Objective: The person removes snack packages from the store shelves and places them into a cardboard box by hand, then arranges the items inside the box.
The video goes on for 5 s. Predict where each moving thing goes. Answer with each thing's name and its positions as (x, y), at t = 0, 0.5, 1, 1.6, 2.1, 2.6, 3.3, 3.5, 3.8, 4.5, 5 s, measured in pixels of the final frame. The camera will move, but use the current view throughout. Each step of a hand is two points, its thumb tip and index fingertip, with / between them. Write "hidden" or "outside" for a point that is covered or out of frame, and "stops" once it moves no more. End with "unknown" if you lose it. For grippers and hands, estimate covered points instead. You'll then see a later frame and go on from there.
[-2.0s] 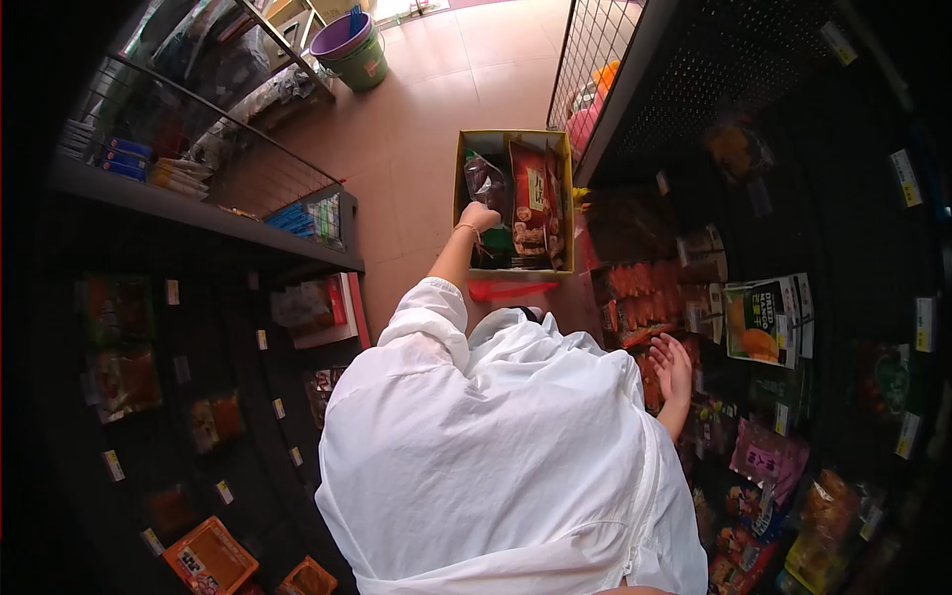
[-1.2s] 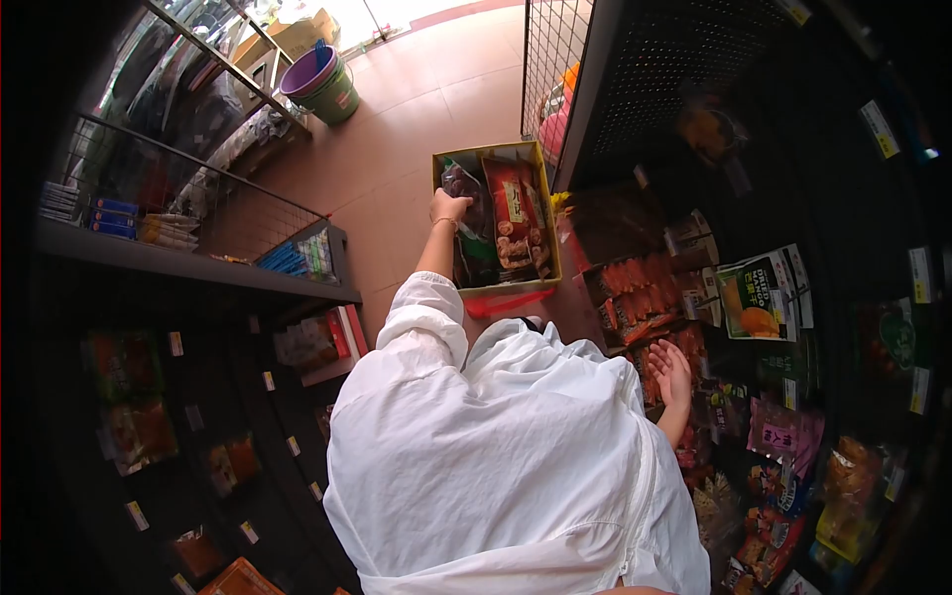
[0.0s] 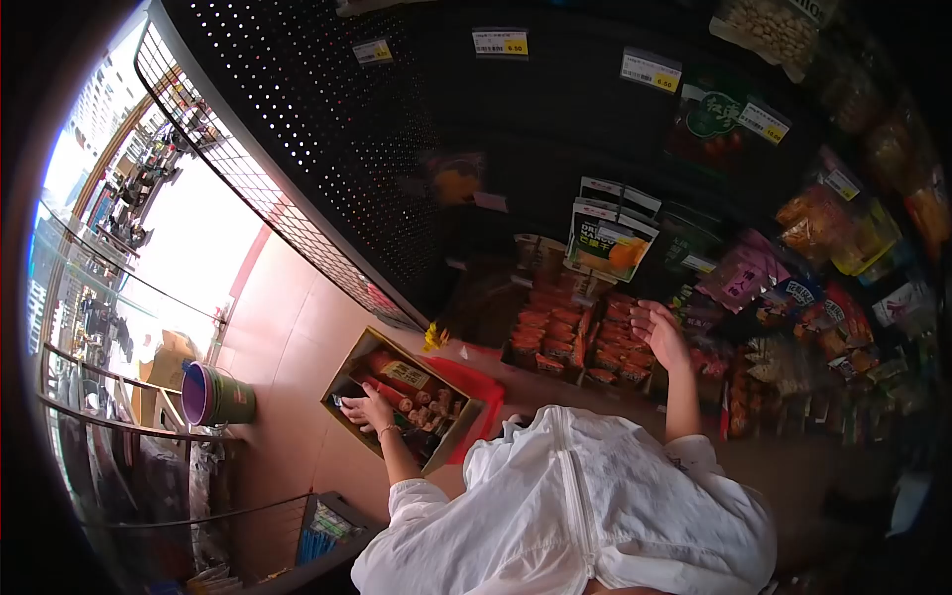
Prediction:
green and clear bag of red dates: (711, 123) (711, 123) (712, 141) (753, 177) (664, 234) (474, 359) (446, 433) (444, 440) (405, 463) (352, 462) (349, 469)
left hand: (366, 385)/(345, 407) (421, 390)/(391, 381) (426, 404)/(415, 396) (434, 398)/(418, 388) (433, 411)/(414, 390) (404, 411)/(430, 407) (448, 463)/(423, 431) (450, 461)/(430, 431) (409, 473)/(391, 452) (342, 456)/(335, 457) (338, 461)/(336, 464)
right hand: (654, 312)/(644, 303) (719, 186)/(701, 184) (719, 170)/(696, 165) (760, 216)/(743, 193) (704, 249)/(693, 240) (512, 349)/(498, 330) (466, 433)/(448, 411) (464, 434)/(445, 415) (468, 422)/(445, 406) (505, 405)/(495, 402) (520, 398)/(509, 396)

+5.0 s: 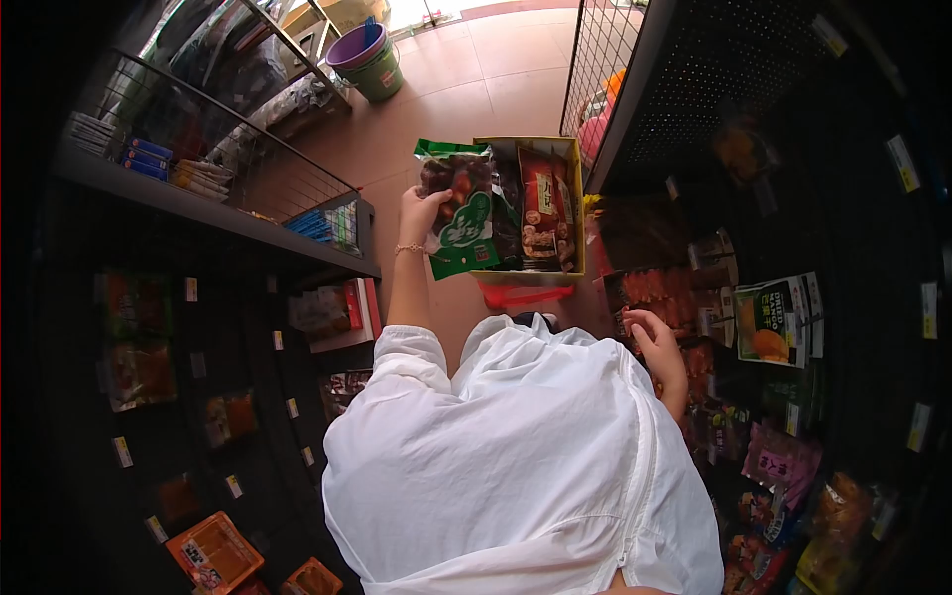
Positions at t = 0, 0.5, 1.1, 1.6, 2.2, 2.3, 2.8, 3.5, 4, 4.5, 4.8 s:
green and clear bag of red dates: (458, 207) (457, 216) (473, 212) (477, 212) (479, 216) (483, 214) (477, 211) (486, 210) (485, 205) stops
left hand: (450, 192)/(442, 191) (448, 200)/(440, 208) (462, 197)/(447, 201) (462, 197)/(450, 202) (480, 211)/(451, 199) (488, 215)/(449, 196) (478, 214)/(431, 190) (492, 231)/(455, 196) (490, 228)/(454, 193) (500, 216)/(466, 183) (553, 209)/(543, 180)

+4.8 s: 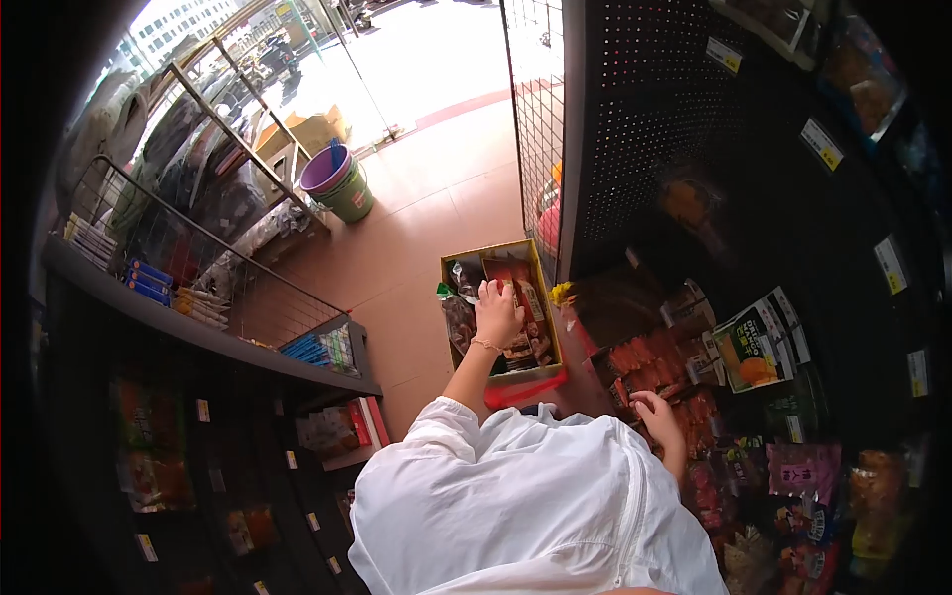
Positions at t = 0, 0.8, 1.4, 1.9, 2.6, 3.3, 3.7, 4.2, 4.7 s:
clear bag of spicy rice crackers: (876, 483) (876, 483) (876, 483) (876, 483) (876, 483) (882, 476) (878, 497) (867, 533) (870, 536)
left hand: (520, 313)/(505, 288) (563, 340)/(559, 324) (566, 338)/(564, 328) (559, 347)/(568, 327) (563, 337)/(563, 321) (570, 451)/(559, 440) (556, 465)/(546, 456) (577, 462)/(564, 450) (584, 460)/(574, 449)
right hand: (638, 404)/(633, 397) (663, 441)/(662, 435) (655, 461)/(655, 455) (647, 473)/(649, 469) (763, 502)/(768, 490) (852, 495)/(846, 478) (847, 517)/(852, 492) (840, 555)/(858, 530) (840, 559)/(854, 533)

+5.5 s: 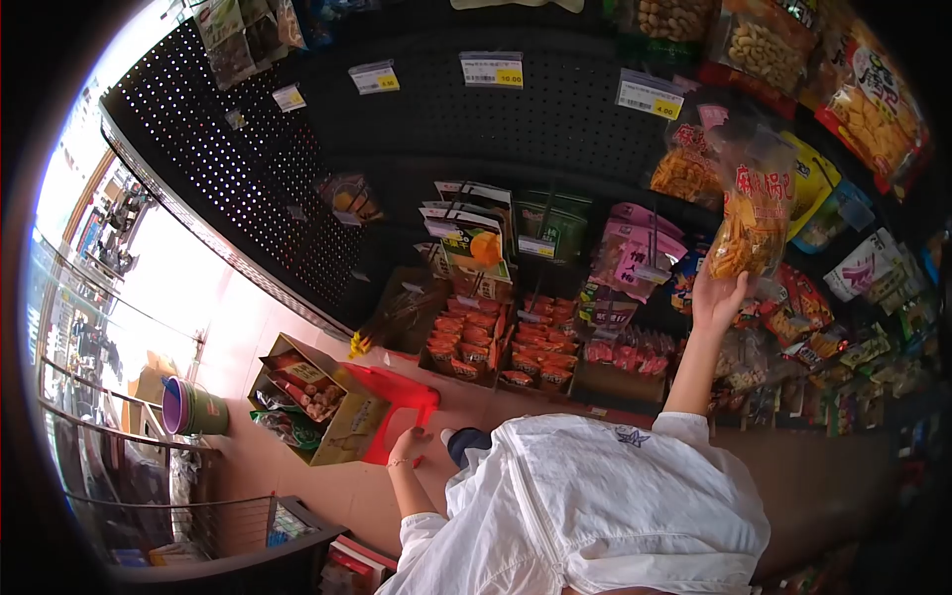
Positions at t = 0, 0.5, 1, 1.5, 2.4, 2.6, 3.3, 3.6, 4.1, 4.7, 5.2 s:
clear bag of spicy rice crackers: (753, 208) (769, 242) (700, 259) (388, 345) (385, 413) (375, 417) (354, 411) (330, 418) (356, 415) (363, 401) (334, 435)
left hand: (431, 436)/(421, 432) (434, 436)/(425, 431) (444, 428)/(435, 422) (447, 413)/(429, 383) (389, 418)/(413, 403) (378, 428)/(401, 412) (372, 433)/(388, 417) (355, 447)/(369, 428) (368, 444)/(378, 427) (385, 435)/(388, 423) (353, 461)/(361, 448)
right hand: (746, 273)/(740, 246) (752, 306)/(746, 269) (712, 328)/(701, 301) (477, 356)/(457, 342) (429, 410)/(419, 396) (437, 423)/(425, 416) (458, 408)/(450, 409) (459, 409)/(451, 412) (455, 387)/(446, 390) (457, 404)/(455, 399) (422, 421)/(424, 418)

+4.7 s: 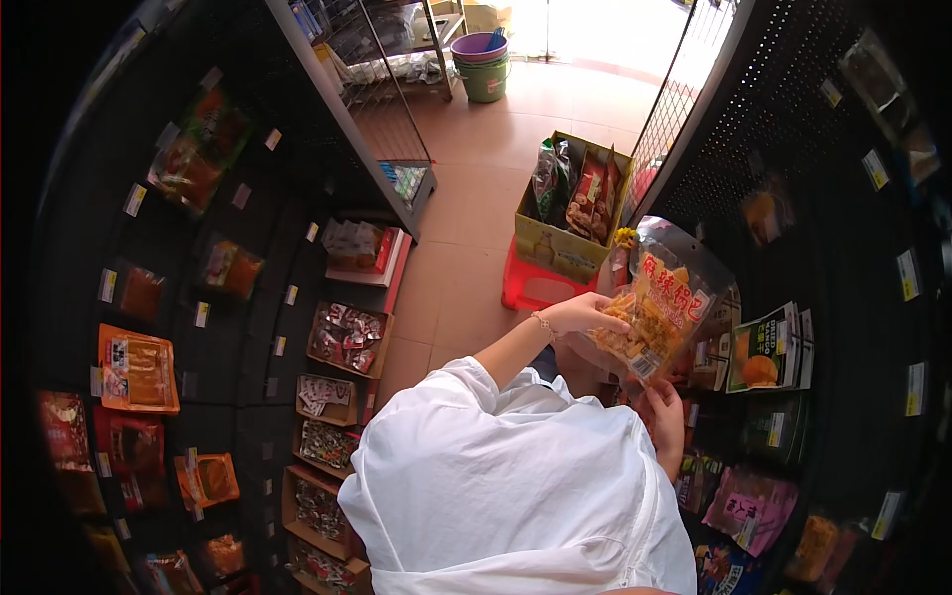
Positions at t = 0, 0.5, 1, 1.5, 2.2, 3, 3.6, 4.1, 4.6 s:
clear bag of spicy rice crackers: (659, 302) (625, 278) (632, 275) (627, 280) (642, 291) (639, 287) (653, 295) (661, 301) (651, 303)
left hand: (624, 328)/(626, 323) (590, 296)/(596, 297) (597, 277)/(601, 289) (590, 283)/(596, 296) (606, 303)/(613, 307) (603, 301)/(607, 307) (618, 314)/(623, 315) (628, 321)/(631, 322) (621, 323)/(623, 322)
right hand: (650, 389)/(650, 383) (637, 360)/(638, 361) (646, 352)/(649, 352) (643, 355)/(646, 356) (649, 375)/(654, 376) (649, 368)/(650, 370) (656, 379)/(660, 379) (660, 386)/(663, 385) (648, 385)/(651, 380)

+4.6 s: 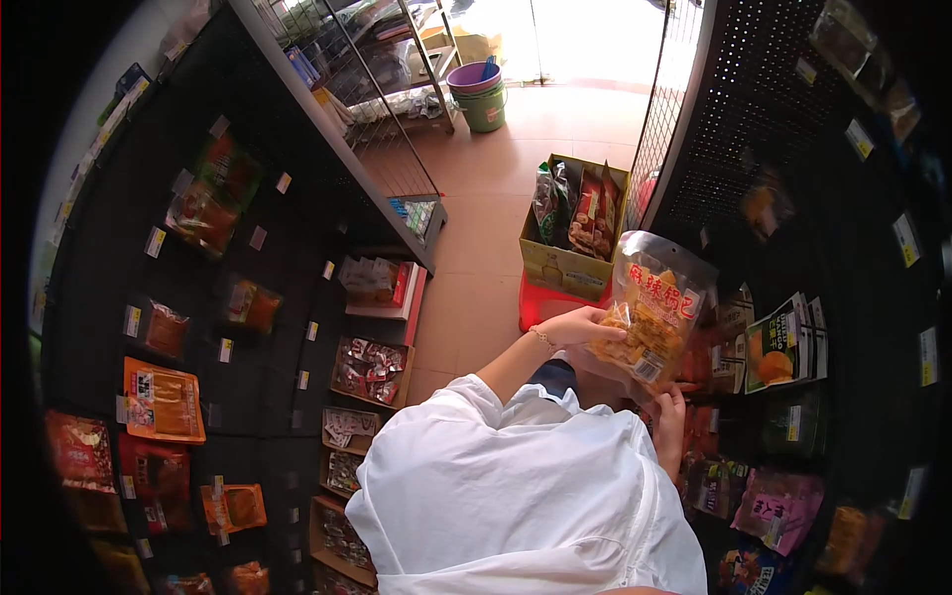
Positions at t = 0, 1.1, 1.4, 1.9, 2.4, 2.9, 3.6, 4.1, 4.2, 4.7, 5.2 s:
clear bag of spicy rice crackers: (654, 311) (641, 297) (607, 285) (526, 184) (582, 212) stops
clear bag of spicy rice crackers: (852, 543) (852, 543) (852, 543) (852, 543) (852, 543) (852, 543) (852, 543) (858, 536) (855, 541) (843, 572) (809, 591)
left hand: (621, 332)/(626, 332) (606, 335)/(607, 329) (576, 316)/(578, 314) (531, 206)/(519, 204) (565, 217)/(553, 202) (580, 286)/(585, 249) (585, 288)/(585, 249) (575, 286)/(580, 247) (577, 287)/(583, 247) (574, 281)/(582, 249) (577, 279)/(583, 247)
right hand: (658, 392)/(660, 387) (643, 383)/(643, 384) (634, 370)/(632, 368) (681, 402)/(678, 397) (685, 412)/(683, 407) (699, 432)/(696, 427) (811, 554)/(820, 550) (825, 549)/(827, 538) (826, 553)/(829, 540) outside/(823, 575) outside

